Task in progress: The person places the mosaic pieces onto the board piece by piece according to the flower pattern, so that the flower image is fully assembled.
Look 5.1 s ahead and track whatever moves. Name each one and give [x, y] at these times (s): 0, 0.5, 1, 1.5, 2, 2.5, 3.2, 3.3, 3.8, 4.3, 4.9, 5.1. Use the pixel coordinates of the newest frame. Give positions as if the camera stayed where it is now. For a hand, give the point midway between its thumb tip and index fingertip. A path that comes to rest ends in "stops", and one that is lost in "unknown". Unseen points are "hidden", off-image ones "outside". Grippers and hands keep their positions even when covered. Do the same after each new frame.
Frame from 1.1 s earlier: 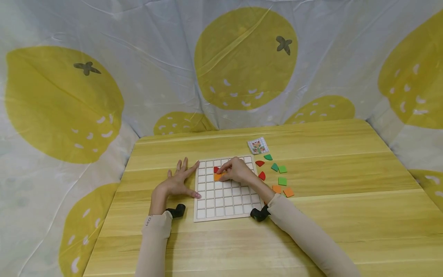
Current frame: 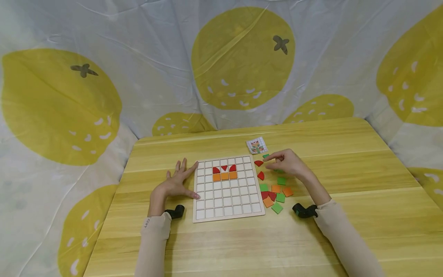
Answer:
teal quarter-circle tile: hidden [273, 167] [272, 167] [269, 172] [268, 172] [267, 171] [251, 174] [246, 175] [235, 184] stops
right hand: [261, 164] [271, 165] [269, 167] [265, 173] [265, 173] [264, 173] [247, 174] [241, 177] [230, 185] [230, 184] [231, 181] [236, 177]

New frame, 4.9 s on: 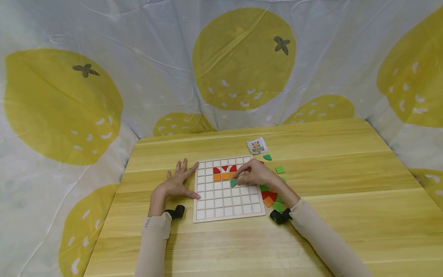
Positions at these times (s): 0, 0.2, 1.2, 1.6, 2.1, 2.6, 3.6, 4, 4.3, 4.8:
orange square tile: [276, 189] [276, 189] [276, 189] [276, 189] [276, 189] [276, 189] [273, 183] [271, 178] [271, 174] [270, 173]
right hand: [232, 181] [237, 177] [266, 164] [276, 168] [274, 170] [274, 172] [269, 181] [267, 179] [268, 175] [267, 174]

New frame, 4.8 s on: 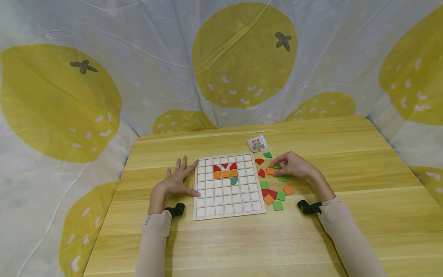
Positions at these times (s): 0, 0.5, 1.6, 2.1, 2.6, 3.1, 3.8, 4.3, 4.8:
orange square tile: [271, 171] [249, 173] [226, 182] stops
right hand: [267, 172] [246, 173] [223, 183] [223, 183] [230, 177] [254, 161] [265, 155] stops

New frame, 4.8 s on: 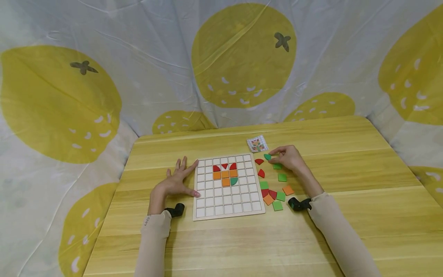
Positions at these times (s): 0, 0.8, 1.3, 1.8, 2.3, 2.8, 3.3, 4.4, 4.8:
teal quarter-circle tile: [267, 157] [220, 180] stops
right hand: [265, 158] [217, 182] [215, 185] [214, 185] [220, 181] [247, 165] [263, 161] [273, 167] [273, 167]

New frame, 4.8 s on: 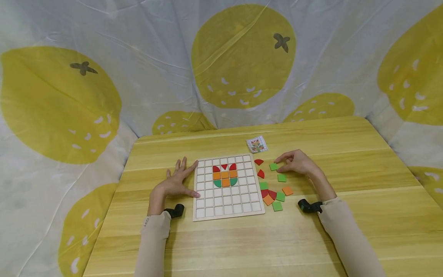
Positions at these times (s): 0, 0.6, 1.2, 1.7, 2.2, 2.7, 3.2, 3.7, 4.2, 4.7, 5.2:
light green square tile: [273, 166] [264, 167] [229, 188] [229, 190] stops
right hand: [273, 168] [262, 169] [228, 191] [225, 192] [225, 191] [223, 193] [240, 179] [260, 167] [255, 165] stops

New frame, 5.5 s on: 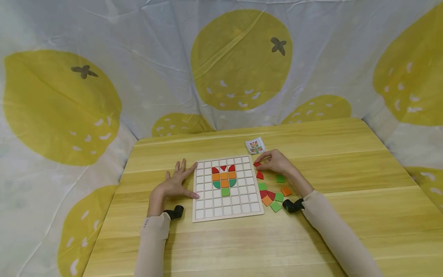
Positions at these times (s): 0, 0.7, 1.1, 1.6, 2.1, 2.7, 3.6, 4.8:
red quarter-circle tile: [257, 164] [255, 164] [237, 186] [235, 190] [234, 191] [234, 187] stops
light green square tile: [262, 187] [262, 187] [262, 187] [262, 187] [262, 187] [262, 187] [262, 187] [264, 176]
right hand: [252, 167] [251, 167] [233, 187] [232, 192] [231, 193] [244, 183] [259, 177] [262, 178]

